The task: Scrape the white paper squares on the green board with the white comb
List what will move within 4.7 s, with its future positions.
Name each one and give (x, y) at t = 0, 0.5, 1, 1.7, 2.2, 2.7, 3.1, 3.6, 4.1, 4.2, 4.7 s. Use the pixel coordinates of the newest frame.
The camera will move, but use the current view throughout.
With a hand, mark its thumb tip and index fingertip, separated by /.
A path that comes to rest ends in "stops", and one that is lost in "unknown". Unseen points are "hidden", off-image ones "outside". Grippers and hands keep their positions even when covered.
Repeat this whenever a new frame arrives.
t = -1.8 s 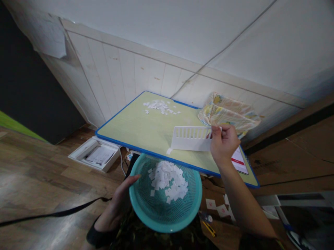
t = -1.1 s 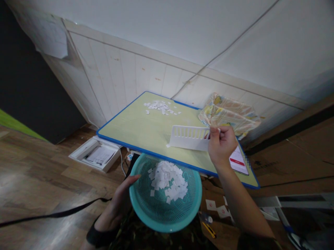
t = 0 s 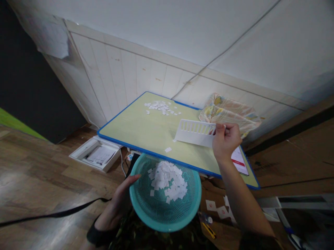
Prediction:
white plastic comb: (196, 133) (200, 151) (193, 141) (200, 150) (196, 145) (202, 151) (203, 152) (203, 153) (202, 155) (203, 152) (200, 156)
white paper square: (168, 149) (168, 149) (169, 149) (175, 157) (172, 152) (173, 156) (174, 156) (174, 158) (173, 156) (173, 156) hidden
white paper square: (175, 140) (173, 159) hidden hidden hidden hidden hidden hidden hidden hidden hidden
right hand: (218, 123)/(221, 129) (226, 139)/(228, 146) (217, 132)/(220, 138) (225, 143)/(227, 148) (219, 137)/(221, 142) (226, 144)/(229, 150) (227, 145)/(231, 150) (227, 144)/(230, 151) (230, 146)/(232, 152) (230, 146)/(232, 151) (225, 147)/(227, 152)

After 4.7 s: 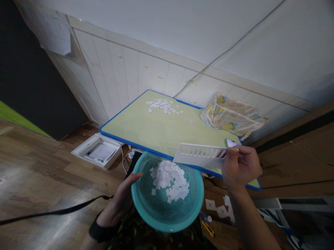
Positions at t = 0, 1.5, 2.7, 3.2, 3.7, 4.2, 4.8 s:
white plastic comb: (201, 156) (157, 125) (187, 122) (150, 140) (190, 120) (197, 120) (192, 120)
left hand: (145, 173)/(150, 166) (143, 173)/(148, 167) (141, 174)/(147, 172) (140, 175)/(144, 172) (141, 174)/(147, 172) stops
right hand: (227, 147)/(230, 152) (168, 136)/(170, 134) (197, 135)/(200, 136) (161, 160)/(159, 162) (196, 128)/(198, 131) (204, 122)/(209, 128) (202, 119)/(206, 125)

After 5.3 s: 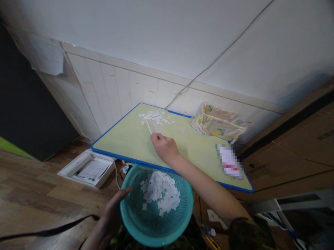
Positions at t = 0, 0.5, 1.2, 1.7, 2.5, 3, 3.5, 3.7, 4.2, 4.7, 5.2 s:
white plastic comb: (151, 129) (172, 123) (177, 132) (178, 129) (184, 128) (147, 116) (153, 119) (152, 122) (161, 128) (151, 118) (164, 129)
teal plastic basket: (157, 204) (157, 204) (158, 205) (158, 204) (157, 204) (147, 198) (140, 196) stops
white paper square: hidden hidden hidden hidden hidden hidden (139, 128) (140, 128) (145, 130) (150, 132) (149, 133)
left hand: (133, 189)/(139, 187) (132, 188)/(139, 186) (135, 189)/(141, 185) (135, 189)/(140, 183) (135, 189)/(140, 184) (122, 186)/(128, 180) (117, 185)/(122, 179) stops
right hand: (157, 140)/(154, 140) (175, 121)/(177, 122) (183, 129)/(184, 133) (186, 126)/(188, 130) (192, 124)/(195, 128) (153, 111)/(155, 112) (159, 115)/(165, 116) (160, 119)/(165, 120) (168, 123)/(174, 124) (157, 115)/(161, 115) (171, 125)/(177, 127)

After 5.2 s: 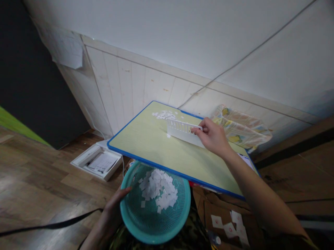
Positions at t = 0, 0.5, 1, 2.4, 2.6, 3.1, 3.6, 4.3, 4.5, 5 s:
white plastic comb: (185, 133) (193, 146) (199, 158) (209, 170) (209, 169) (207, 170) (195, 162) (175, 159) (188, 148) (207, 141)
teal plastic basket: (155, 201) (158, 198) (161, 199) (165, 204) stops
white paper square: (169, 135) (169, 151) (171, 157) (176, 170) (175, 169) (175, 172) hidden hidden hidden hidden
left hand: (133, 186)/(136, 179) (135, 189)/(139, 181) (137, 189)/(141, 187) (141, 192)/(145, 189) (141, 191)/(144, 193) (141, 191)/(145, 191) (140, 190)/(145, 189) (140, 191)/(144, 188) (141, 190)/(146, 185) (140, 190)/(144, 181)
right hand: (194, 130)/(200, 132) (206, 146)/(213, 147) (214, 159)/(220, 160) (227, 171)/(234, 170) (228, 171)/(235, 170) (225, 171)/(233, 170) (213, 165)/(220, 166) (188, 178)/(185, 181) (199, 163)/(196, 163) (214, 154)/(214, 152)

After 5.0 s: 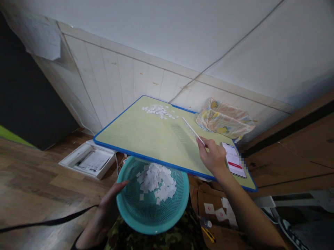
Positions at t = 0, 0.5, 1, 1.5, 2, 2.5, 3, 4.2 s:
white plastic comb: (193, 131) (189, 127) (190, 118) (193, 120) (192, 122) (193, 121) (195, 122) (192, 122)
right hand: (199, 143)/(200, 142) (195, 133)/(197, 136) (196, 114)/(200, 116) (200, 115)/(206, 116) (200, 116)/(206, 116) (202, 115)/(208, 116) (203, 117)/(211, 119) (199, 116)/(206, 118)

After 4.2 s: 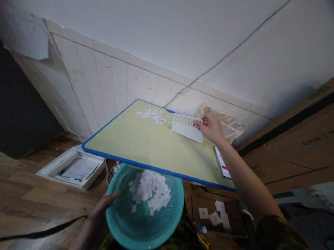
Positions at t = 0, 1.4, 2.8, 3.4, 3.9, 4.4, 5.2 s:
white plastic comb: (187, 128) (185, 121) (184, 142) (186, 155) (189, 139) (184, 147) (187, 154)
white paper square: hidden (167, 134) (160, 150) (159, 165) hidden hidden hidden
white paper square: hidden hidden hidden (167, 136) (165, 141) (163, 145) hidden
left hand: (121, 190)/(124, 182) (122, 191)/(125, 184) (121, 191)/(126, 183) (124, 191)/(128, 185) (123, 191)/(127, 185) (122, 192)/(127, 183) (121, 200)/(127, 188)
right hand: (195, 122)/(201, 124) (192, 114)/(196, 116) (196, 137)/(204, 136) (201, 151)/(209, 152) (203, 139)/(211, 140) (197, 152)/(204, 153) (206, 162)/(212, 164)

